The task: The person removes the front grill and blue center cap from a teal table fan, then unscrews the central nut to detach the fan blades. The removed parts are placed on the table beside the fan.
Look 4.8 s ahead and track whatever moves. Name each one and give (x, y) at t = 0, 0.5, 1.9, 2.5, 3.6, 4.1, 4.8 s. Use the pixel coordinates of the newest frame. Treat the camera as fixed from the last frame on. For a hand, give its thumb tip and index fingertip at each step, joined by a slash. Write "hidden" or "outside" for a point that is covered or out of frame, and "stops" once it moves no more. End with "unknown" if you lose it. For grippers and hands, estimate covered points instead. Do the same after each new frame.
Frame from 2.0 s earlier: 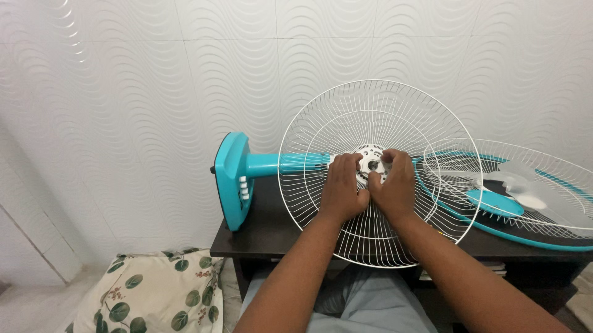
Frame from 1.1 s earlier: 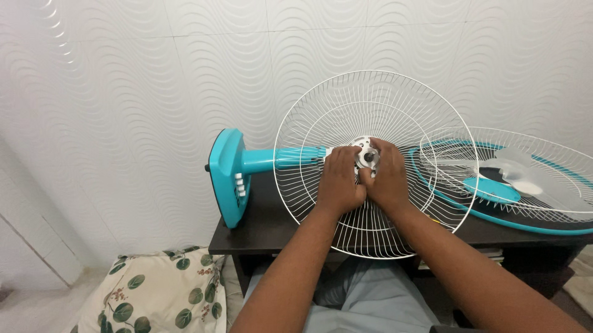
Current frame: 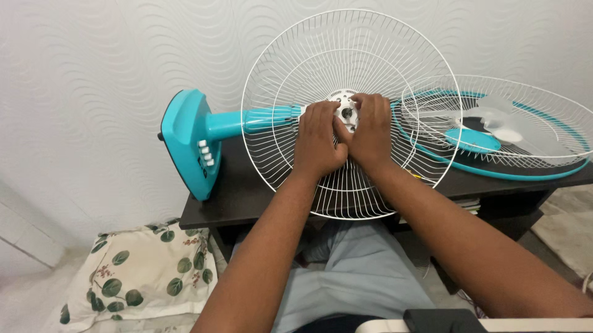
left hand: (337, 144)/(337, 106) (338, 138)/(336, 103) (336, 147)/(334, 101) (338, 146)/(335, 104) (334, 143)/(334, 110) (263, 128)/(253, 109) (274, 149)/(272, 141)
right hand: (335, 118)/(354, 100) (334, 113)/(354, 98) (331, 122)/(347, 95) (334, 125)/(354, 98) (332, 121)/(350, 100) (325, 111)/(343, 97) (339, 116)/(348, 81)

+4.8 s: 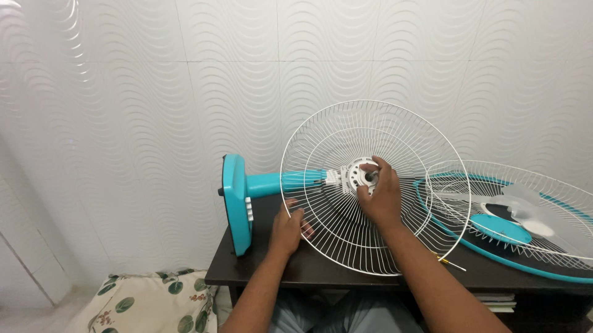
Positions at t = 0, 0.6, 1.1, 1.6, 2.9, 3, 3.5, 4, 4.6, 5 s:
white plastic lock nut: (370, 177) (370, 176) (371, 177) (370, 178) (369, 177) (370, 176) (369, 178) (368, 186) (376, 193) (431, 167)
teal table fan body: (269, 184) (268, 184) (269, 184) (268, 183) (268, 183) (270, 184) (268, 185) (272, 182) (272, 172) (271, 169)
left hand: (300, 210)/(298, 200) (301, 207)/(296, 197) (300, 206)/(296, 197) (302, 206)/(295, 195) (302, 207)/(294, 194) (302, 207)/(294, 195) (298, 201)/(292, 194) (295, 202)/(291, 193) (294, 206)/(288, 195) (292, 205)/(286, 194)
right hand: (365, 187)/(376, 157) (366, 184)/(379, 164) (373, 185)/(378, 171) (354, 180)/(377, 170) (356, 176)/(377, 169) (357, 178)/(374, 167) (371, 189)/(359, 166) (357, 198)/(361, 179) (365, 200)/(373, 184) (421, 171)/(436, 159)

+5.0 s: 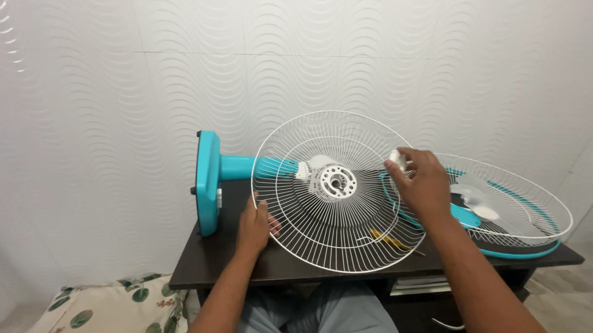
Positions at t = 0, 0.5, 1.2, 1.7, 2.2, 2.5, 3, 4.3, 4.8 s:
white wire rear fan grill: (338, 185) (340, 185) (341, 185) (338, 184) (339, 181) (338, 182) (337, 180) (340, 187) (351, 183)
white plastic lock nut: (397, 160) (469, 193) (433, 185) (437, 226) (303, 331) (304, 329) (305, 326) (469, 227) (486, 225)
left hand: (264, 202)/(259, 191) (264, 202)/(259, 191) (264, 201)/(259, 190) (264, 200)/(260, 190) (264, 199)/(258, 190) (264, 198)/(260, 188) (264, 196)/(259, 187) (247, 197)/(257, 190) (258, 203)/(263, 188)
right hand: (389, 165)/(402, 153) (458, 202)/(465, 188) (438, 183)/(441, 182) (443, 204)/(433, 204) (344, 290)/(346, 290) outside outside/(309, 329) (436, 226)/(448, 226) (457, 224)/(463, 224)

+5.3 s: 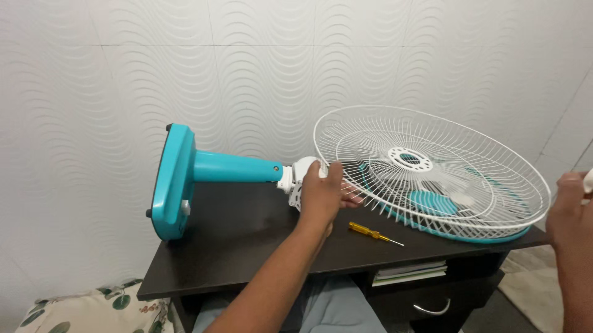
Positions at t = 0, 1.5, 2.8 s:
white wire rear fan grill: (412, 162) (437, 175) (437, 175)
white plastic lock nut: (588, 181) (454, 189) (454, 189)
dark drawer with metal handle: (433, 302) (433, 290) (454, 314)
left hand: (338, 165)/(331, 167) (314, 198)/(318, 202) (208, 234)/(213, 228)
right hand: (560, 182)/(554, 190) (423, 289)/(429, 290) (376, 290)/(386, 274)

